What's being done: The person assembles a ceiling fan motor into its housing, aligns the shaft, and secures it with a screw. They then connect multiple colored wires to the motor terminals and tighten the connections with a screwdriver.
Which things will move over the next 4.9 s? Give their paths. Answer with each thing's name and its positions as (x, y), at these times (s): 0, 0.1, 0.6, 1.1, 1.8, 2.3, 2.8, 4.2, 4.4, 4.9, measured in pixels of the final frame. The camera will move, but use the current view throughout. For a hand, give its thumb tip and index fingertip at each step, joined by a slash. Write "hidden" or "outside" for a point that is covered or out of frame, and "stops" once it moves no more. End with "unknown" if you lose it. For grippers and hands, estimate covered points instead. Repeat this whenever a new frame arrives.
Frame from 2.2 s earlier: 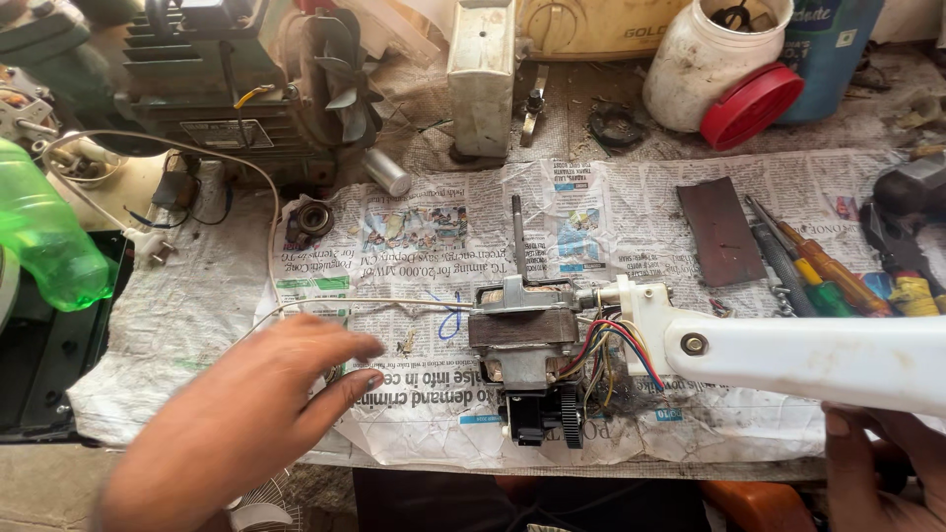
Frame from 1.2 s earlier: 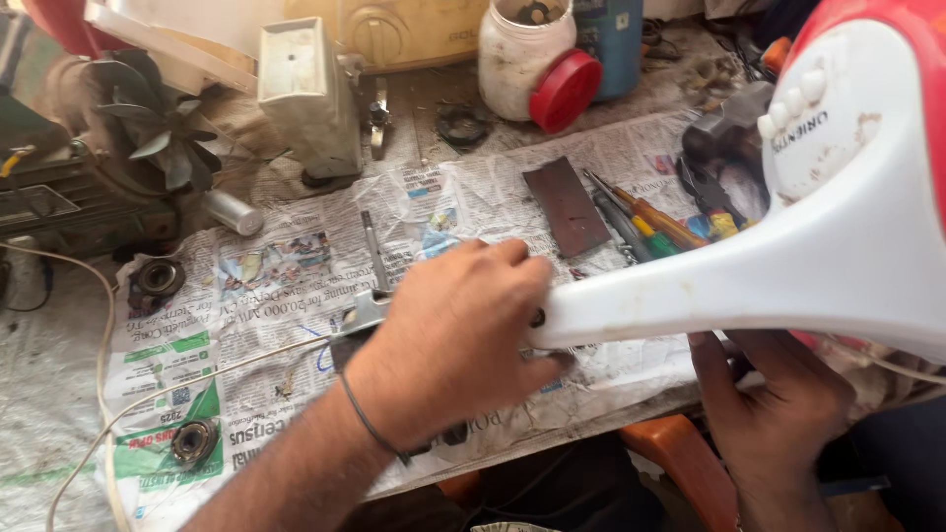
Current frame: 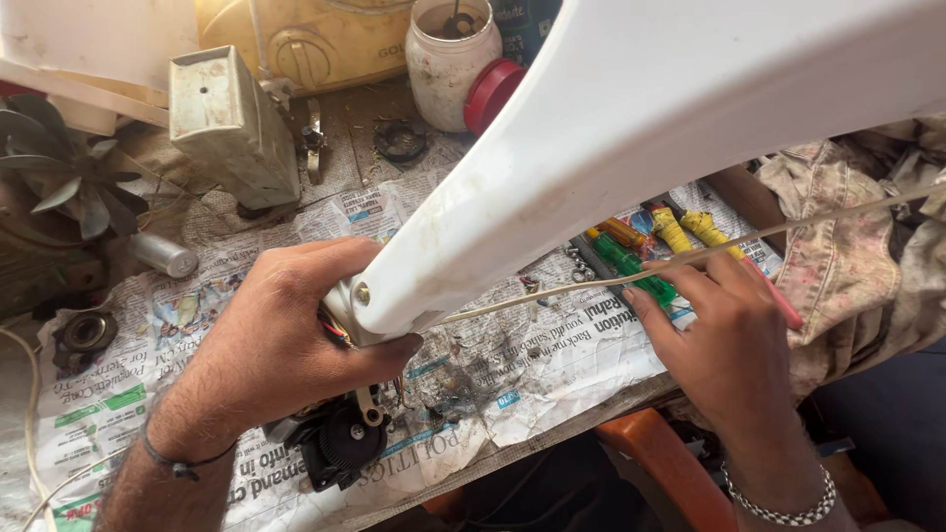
white and red table fan body with motor: (636, 126) (627, 125) (627, 122) (637, 137) (686, 180) (663, 167) (655, 185) (658, 226) (662, 224) (658, 209)
bundle of colored wires: (334, 328) (334, 328) (335, 328) (344, 334) (407, 338) (419, 326) (443, 330) (449, 335) (448, 334) (432, 323)
left hand: (408, 352)/(412, 282) (410, 353)/(412, 279) (411, 355)/(406, 292) (415, 357)/(413, 293) (447, 355)/(444, 293) (449, 338)/(441, 285) (451, 340)/(438, 291) (468, 351)/(454, 297) (469, 352)/(454, 294) (461, 344)/(453, 292)
right hand: (637, 296)/(653, 272) (637, 292)/(646, 268) (603, 295)/(599, 277) (614, 297)/(605, 277) (628, 328)/(635, 315) (568, 437)/(561, 413) (480, 418)/(468, 393) (448, 419)/(453, 412) (452, 423)/(446, 416) (441, 413)/(445, 394)

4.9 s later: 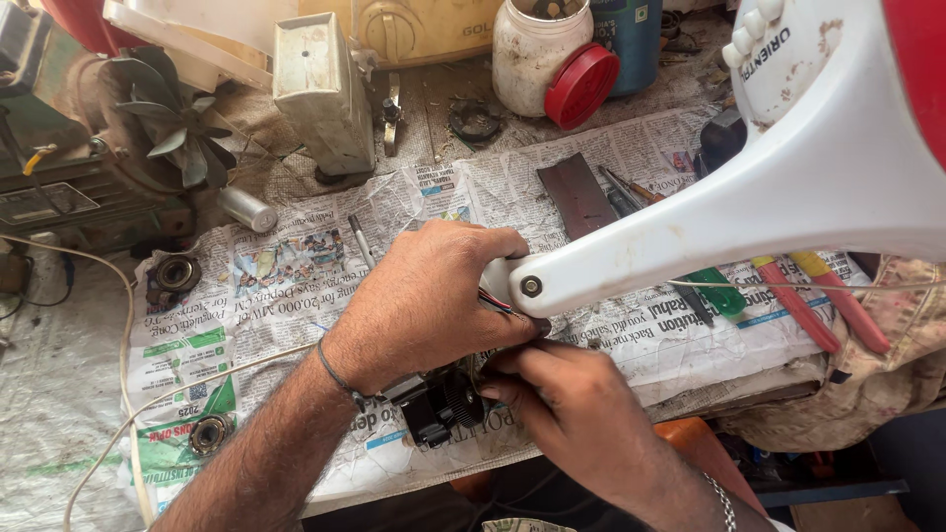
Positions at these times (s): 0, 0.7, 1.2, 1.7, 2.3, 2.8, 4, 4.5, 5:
white and red table fan body with motor: (754, 210) (753, 200) (748, 189) (754, 171) (741, 164) (732, 162) (740, 183) (751, 185) (770, 170)
green-handled screwdriver: (709, 284) (709, 284) (709, 284) (701, 275) (807, 347) (644, 303) (629, 298) (606, 320) (598, 333)
bundle of colored wires: (495, 303) (488, 303) (482, 300) (455, 315) (466, 303) (478, 294) (485, 313) (451, 342) (459, 341)
left hand: (524, 326)/(519, 275) (521, 328)/(520, 264) (514, 324)/(513, 265) (508, 335)/(499, 269) (511, 323)/(503, 252) (517, 317)/(506, 249) (521, 330)/(510, 258) (500, 352)/(485, 262) (509, 348)/(494, 260)
right hand: (493, 392)/(498, 374) (492, 398)/(484, 379) (505, 394)/(502, 376) (686, 287)/(712, 250) (824, 351)/(924, 292) (638, 300)/(727, 230) (629, 298)/(704, 237) (630, 313)/(725, 213) (626, 298)/(729, 188)

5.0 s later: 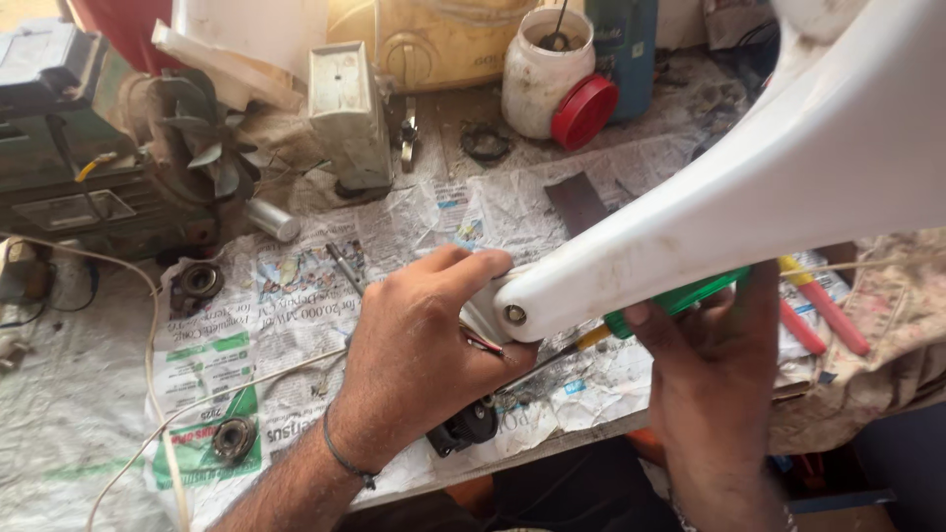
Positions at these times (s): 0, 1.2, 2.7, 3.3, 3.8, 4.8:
white and red table fan body with motor: (761, 185) (760, 194) (752, 201) (744, 200) (727, 192) (726, 195)
bundle of colored wires: (480, 343) (476, 340) (479, 339) (493, 334) (485, 319) (485, 319)
left hand: (527, 350)/(513, 266) (526, 353)/(512, 269) (532, 350)/(518, 273) (541, 341)/(525, 272) (529, 339)/(516, 240) (516, 341)/(472, 288)
right hand: (635, 301)/(724, 202) (639, 319)/(717, 231) (634, 314)/(721, 222) (643, 310)/(681, 239) (645, 296)/(680, 240) (664, 304)/(745, 238)

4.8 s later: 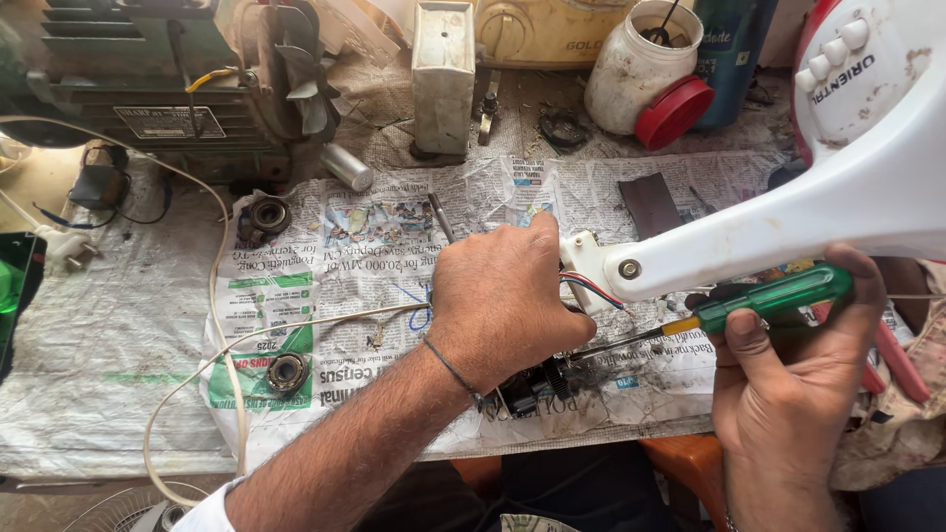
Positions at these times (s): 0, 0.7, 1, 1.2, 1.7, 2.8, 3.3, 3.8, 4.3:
white and red table fan body with motor: (820, 214) (827, 209) (826, 210) (822, 215) (816, 219) (805, 223) (815, 289) (822, 282) (822, 282)
green-handled screwdriver: (712, 316) (715, 322) (818, 350) (839, 338) (780, 291) (780, 291) hidden hidden hidden
bundle of colored wires: (585, 288) (585, 288) (585, 288) (585, 288) (608, 318) (568, 364) (585, 371) (574, 311) (600, 356)
left hand: (572, 327)/(534, 268) (567, 324)/(534, 260) (544, 306)/(550, 212) (533, 331)/(525, 251) (556, 334)/(556, 312) (560, 371)/(557, 352) (553, 378)/(574, 346) (543, 315)/(546, 278) (556, 357)/(559, 322)
right hand: (732, 314)/(833, 261) (723, 318)/(822, 263) (834, 349)/(908, 342) (822, 360)/(883, 366) (683, 362)/(696, 354) (568, 336)/(564, 336) (572, 396)/(570, 365) (608, 348)/(621, 322) (600, 418)/(629, 372)

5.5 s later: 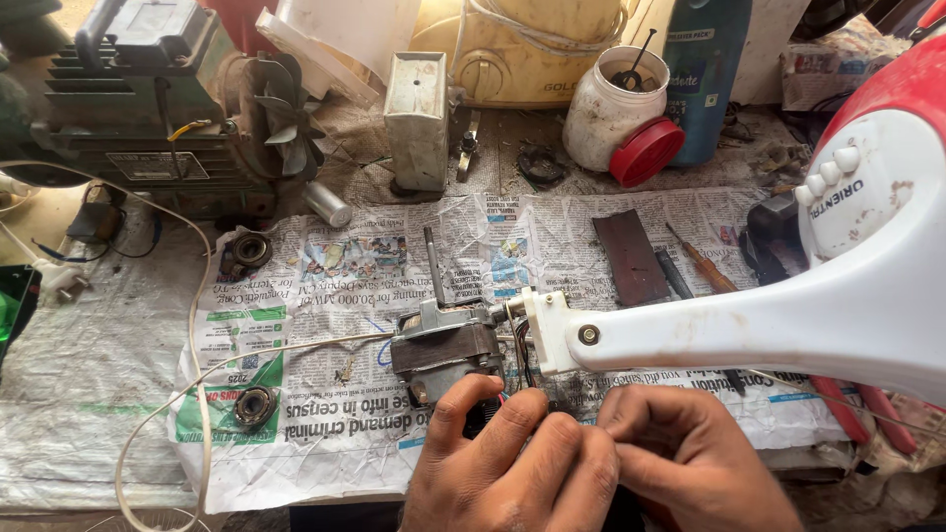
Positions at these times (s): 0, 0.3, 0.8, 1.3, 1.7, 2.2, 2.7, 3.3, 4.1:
bundle of colored wires: (525, 369) (523, 362) hidden hidden hidden (551, 408) (541, 399) (530, 402) (549, 407)
left hand: (593, 449)/(583, 444) (565, 422)/(569, 406) (584, 436)/(580, 410) (584, 431)/(580, 402) (571, 432)/(580, 395) (554, 399)/(550, 372) (535, 381)/(525, 372) (534, 372)/(514, 368) (564, 398)/(555, 366)
right hand: (606, 453)/(614, 444) (604, 435)/(610, 411) (593, 442)/(602, 423) (600, 436)/(592, 427) (594, 449)/(613, 408) (582, 428)/(582, 411) (592, 408)/(612, 392) (566, 433)/(571, 409) (580, 407)/(578, 380)

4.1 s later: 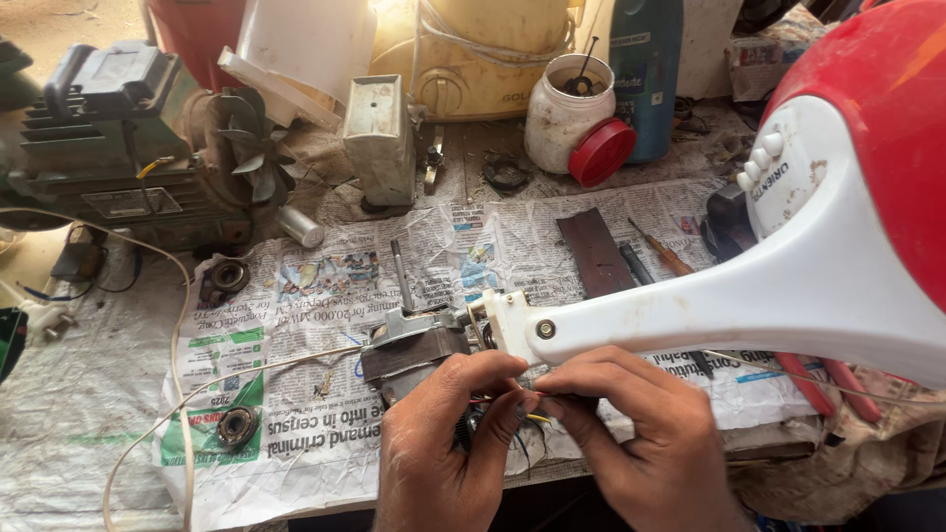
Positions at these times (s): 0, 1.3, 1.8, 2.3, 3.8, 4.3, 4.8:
white and red table fan body with motor: (742, 303) (742, 303) (742, 303) (742, 303) (742, 303) (742, 303) (698, 313)
bundle of colored wires: (526, 405) (493, 333) (493, 333) (493, 333) (531, 382) (533, 398) (525, 414)
right hand: (550, 401)/(544, 375) (599, 409)/(601, 389) (701, 338)/(713, 312) (742, 361)/(754, 333) unknown

